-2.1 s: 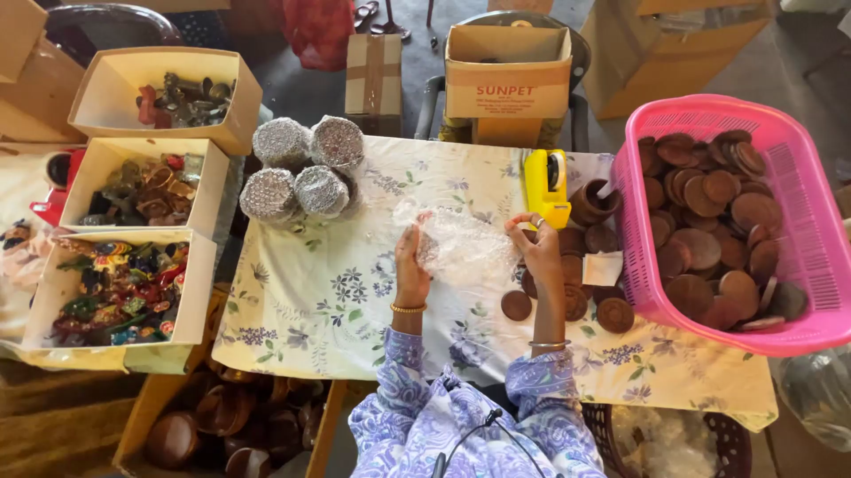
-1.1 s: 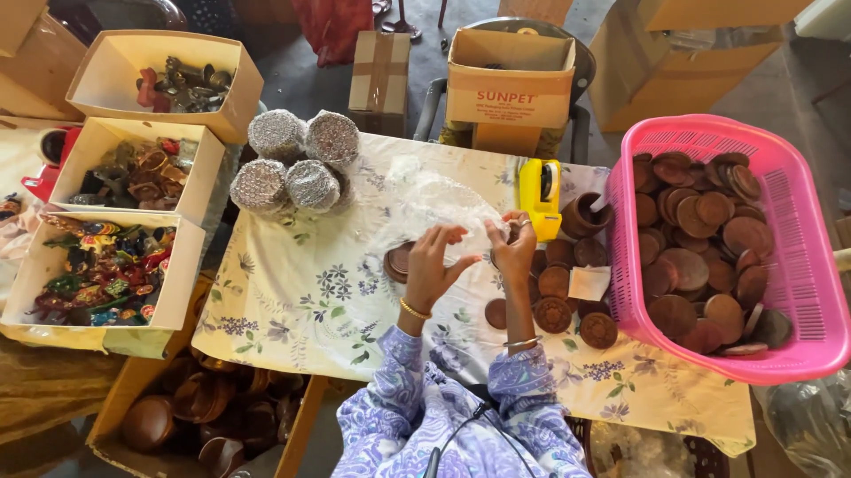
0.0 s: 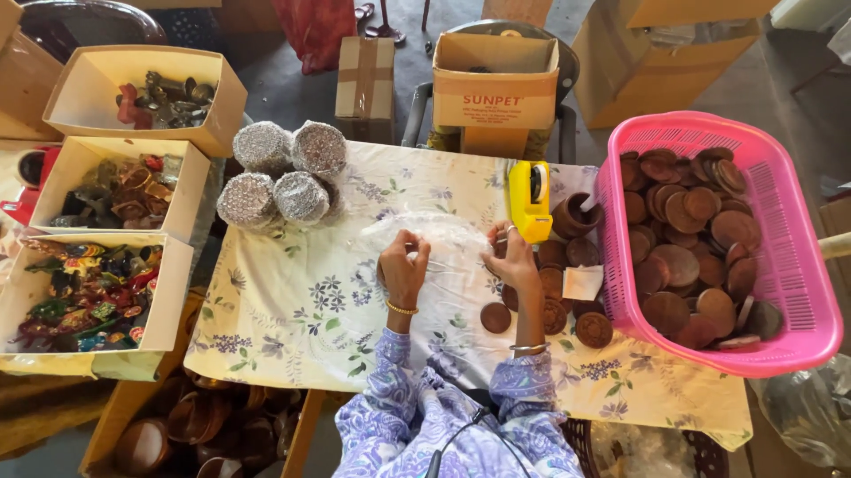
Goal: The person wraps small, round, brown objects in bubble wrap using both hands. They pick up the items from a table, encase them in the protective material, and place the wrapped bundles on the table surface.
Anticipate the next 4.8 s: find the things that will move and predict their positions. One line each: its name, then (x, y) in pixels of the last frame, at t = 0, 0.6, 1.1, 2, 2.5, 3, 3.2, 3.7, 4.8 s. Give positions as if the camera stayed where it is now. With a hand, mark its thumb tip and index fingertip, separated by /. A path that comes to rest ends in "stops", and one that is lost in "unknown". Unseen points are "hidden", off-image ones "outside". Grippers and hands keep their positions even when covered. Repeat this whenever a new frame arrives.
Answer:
clear bubble wrap sheet: (436, 246) (459, 217) (469, 237) (477, 234) (440, 255) (448, 272) (451, 269) (441, 261) (440, 271)
left hand: (426, 240)/(419, 243) (434, 243)/(434, 234) (438, 242)/(439, 233) (423, 235)/(410, 221) (456, 254)/(449, 237) (455, 259)/(441, 249) (450, 254)/(429, 257) (451, 261)/(442, 246) (442, 240)/(441, 236)
right hand: (482, 251)/(493, 234) (533, 224)/(529, 215) (548, 229)/(547, 228) (540, 223)/(547, 224) (450, 269)/(453, 240) (481, 239)/(483, 235) (488, 237)/(494, 229) (468, 241)/(474, 231) (463, 247)/(464, 241)

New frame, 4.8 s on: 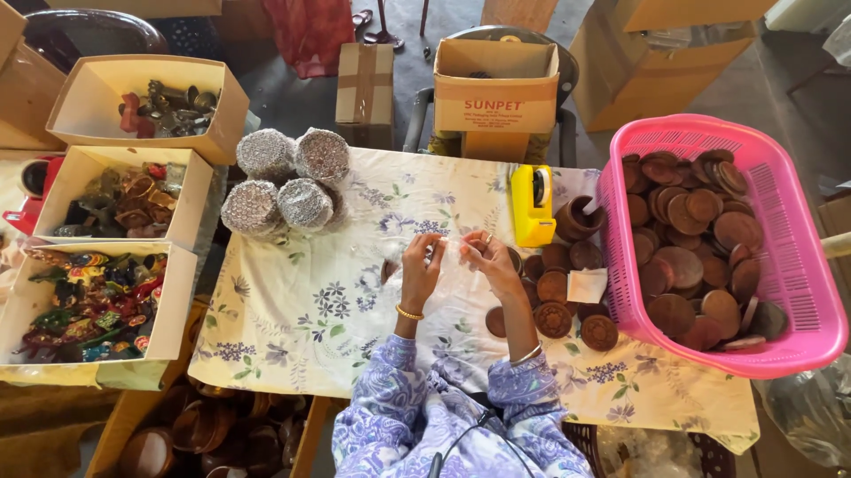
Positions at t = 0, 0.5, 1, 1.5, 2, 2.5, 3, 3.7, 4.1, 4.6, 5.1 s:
clear bubble wrap sheet: (441, 272) (438, 271) (423, 270) (426, 265) (423, 261) (414, 248) (421, 233) (415, 259) (415, 262) (414, 265) (406, 262)
left hand: (443, 241)/(442, 238) (439, 238)/(440, 235) (443, 248)/(446, 240) (440, 251)/(439, 243) (433, 252)/(431, 248) (450, 246)/(443, 231) (462, 250)/(453, 230) (440, 249)/(447, 240) (434, 249)/(443, 242) (446, 254)/(446, 250) (455, 266)/(447, 272)
right hand: (464, 248)/(464, 242) (472, 238)/(480, 234) (465, 249)/(463, 250) (481, 244)/(479, 249) (462, 252)/(457, 261) (473, 248)/(467, 249) (458, 253)/(465, 223) (460, 251)/(471, 241) (458, 250)/(462, 236) (469, 244)/(471, 240) (468, 241)/(468, 236)

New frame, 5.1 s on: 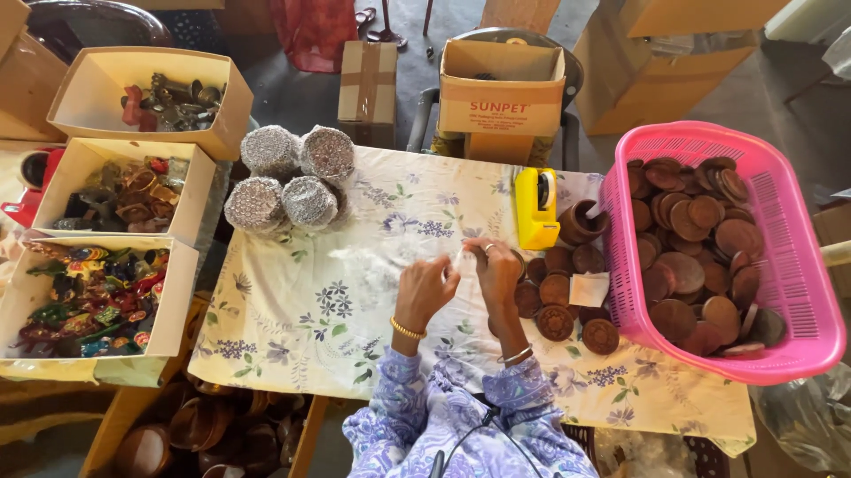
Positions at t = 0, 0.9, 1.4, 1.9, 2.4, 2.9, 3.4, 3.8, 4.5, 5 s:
clear bubble wrap sheet: (406, 266) (395, 275) (406, 269) (408, 273) (400, 275) (386, 274) (386, 279) (394, 279) (397, 271) (336, 259)
left hand: (455, 270)/(447, 276) (414, 251)/(422, 250) (433, 252)/(442, 252) (423, 258)/(430, 258) (416, 257)/(423, 259) (408, 260)/(410, 257) (409, 264)/(413, 263) (413, 270)/(415, 264) (409, 262)/(409, 259) (367, 244)/(367, 243)
right hand: (468, 245)/(468, 241) (551, 300)/(546, 298) (601, 383)/(594, 374) (614, 404)/(616, 394) (606, 432)/(607, 425) (500, 318)/(503, 311) (414, 279)/(427, 270) (442, 283)/(448, 276) (503, 292)/(500, 284) (546, 385)/(551, 377)

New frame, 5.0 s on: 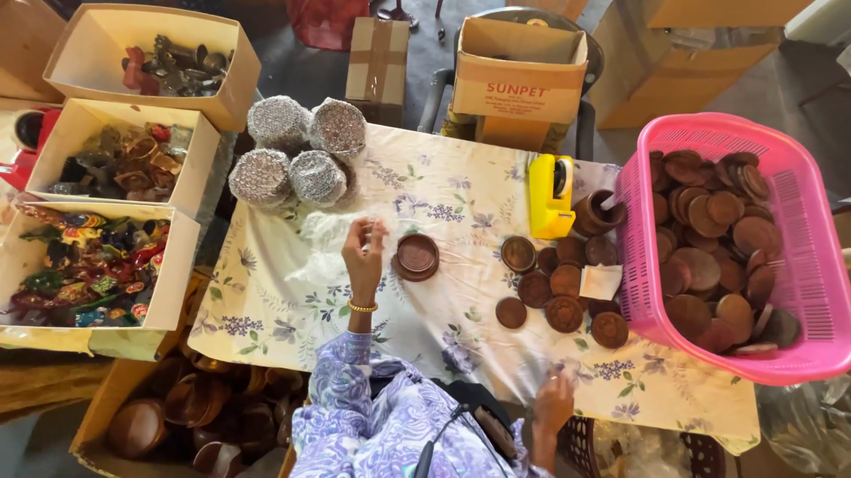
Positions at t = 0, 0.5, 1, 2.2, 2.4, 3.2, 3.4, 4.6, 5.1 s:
clear bubble wrap sheet: (346, 239) (389, 241) (413, 238) (441, 245) (447, 240) (412, 256) (408, 259) (421, 252) (417, 254)
left hand: (378, 225)/(378, 224) (430, 236)/(436, 232) (406, 229)/(423, 215) (401, 231)/(401, 239) (410, 248)/(396, 251) (353, 230)/(400, 228) (400, 248)/(404, 224) (421, 269)/(406, 230) (423, 287)/(404, 239)
right hand: (549, 375)/(554, 367) (493, 318)/(496, 304) (443, 274)/(451, 253) (499, 255)/(488, 264) (508, 256)/(501, 265) (445, 294)/(431, 287) (450, 290)/(440, 280) (440, 270)/(441, 268) (437, 242)/(449, 226)

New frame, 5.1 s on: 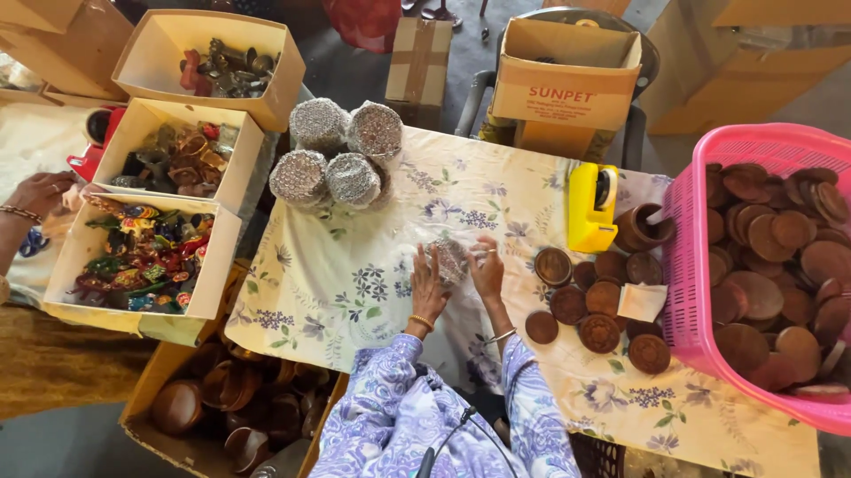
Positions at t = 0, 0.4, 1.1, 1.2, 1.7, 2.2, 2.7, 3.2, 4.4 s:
clear bubble wrap sheet: (445, 262) (447, 265) (449, 265) (449, 264) (447, 266) (444, 268) (450, 287) (459, 277) (480, 289)
round brown wooden container: (445, 263) (445, 263) (449, 266) (450, 265) (448, 269) (445, 272) (451, 292) (460, 286) (478, 286)
left hand: (450, 295)/(433, 246) (455, 299)/(428, 246) (460, 286)/(434, 241) (460, 287)/(432, 241) (441, 300)/(430, 238) (442, 293)/(427, 246) (449, 312)/(430, 267) (463, 295)/(431, 267) (469, 304)/(447, 293)
right hand: (467, 251)/(480, 235) (486, 247)/(484, 246) (471, 262)/(472, 240) (473, 263)/(471, 242) (453, 287)/(467, 245) (448, 291)/(465, 253) (455, 313)/(475, 273) (459, 310)/(486, 264) (489, 304)/(500, 300)

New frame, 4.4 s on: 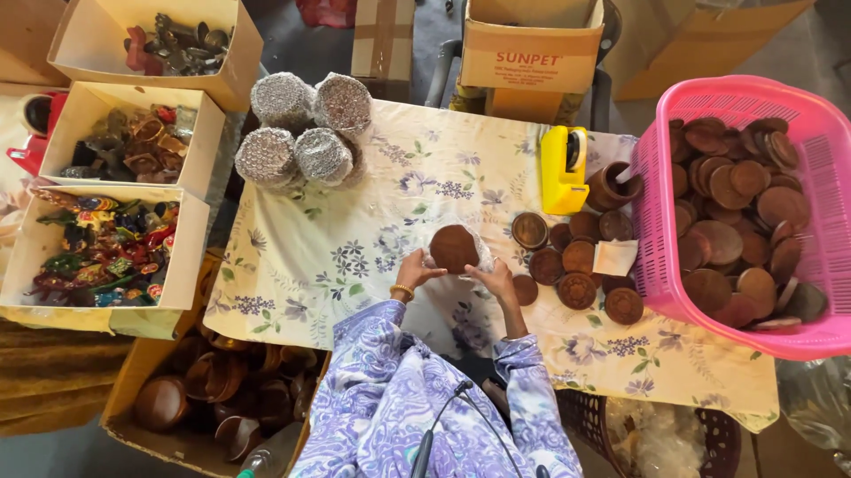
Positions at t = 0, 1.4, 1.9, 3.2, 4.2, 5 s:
left hand: (447, 271)/(424, 262) (432, 271)/(425, 272) (442, 254)/(443, 264) (446, 255)/(459, 261) (426, 253)/(409, 234) (461, 259)/(462, 245)
right hand: (466, 268)/(476, 264) (470, 272)/(476, 271) (476, 256)/(470, 265) (464, 259)/(471, 248) (461, 252)/(470, 238) (469, 249)/(473, 241)

